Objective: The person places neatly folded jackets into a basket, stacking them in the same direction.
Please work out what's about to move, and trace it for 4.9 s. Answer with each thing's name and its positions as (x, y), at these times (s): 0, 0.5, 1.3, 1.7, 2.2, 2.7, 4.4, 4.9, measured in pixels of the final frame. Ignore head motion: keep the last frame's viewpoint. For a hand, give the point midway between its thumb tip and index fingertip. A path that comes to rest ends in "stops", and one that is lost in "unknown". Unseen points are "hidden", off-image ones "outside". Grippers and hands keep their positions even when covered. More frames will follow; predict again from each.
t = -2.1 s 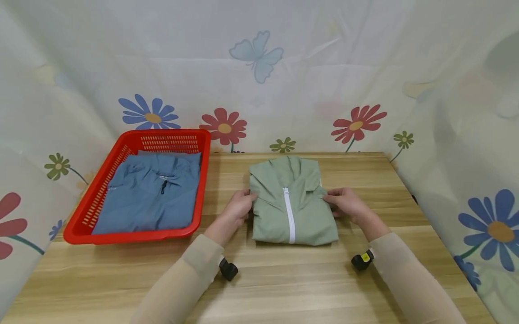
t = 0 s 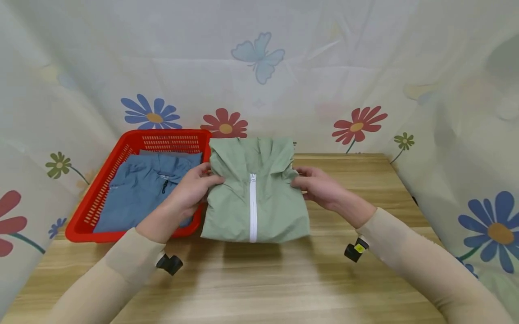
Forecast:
folded green jacket with white zipper: (255, 190) (242, 187) (219, 180) (206, 177) (193, 173) (177, 176) hidden (151, 184)
left hand: (219, 170) (206, 167) (188, 164) (178, 163) (164, 160) (150, 162) unknown
right hand: (284, 176) (271, 171) (250, 167) (240, 163) (228, 161) (214, 162) (221, 176) (231, 180)

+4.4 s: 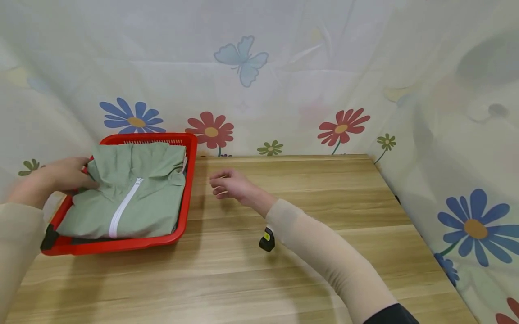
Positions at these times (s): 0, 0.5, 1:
right hand: (207, 180) (217, 184) unknown

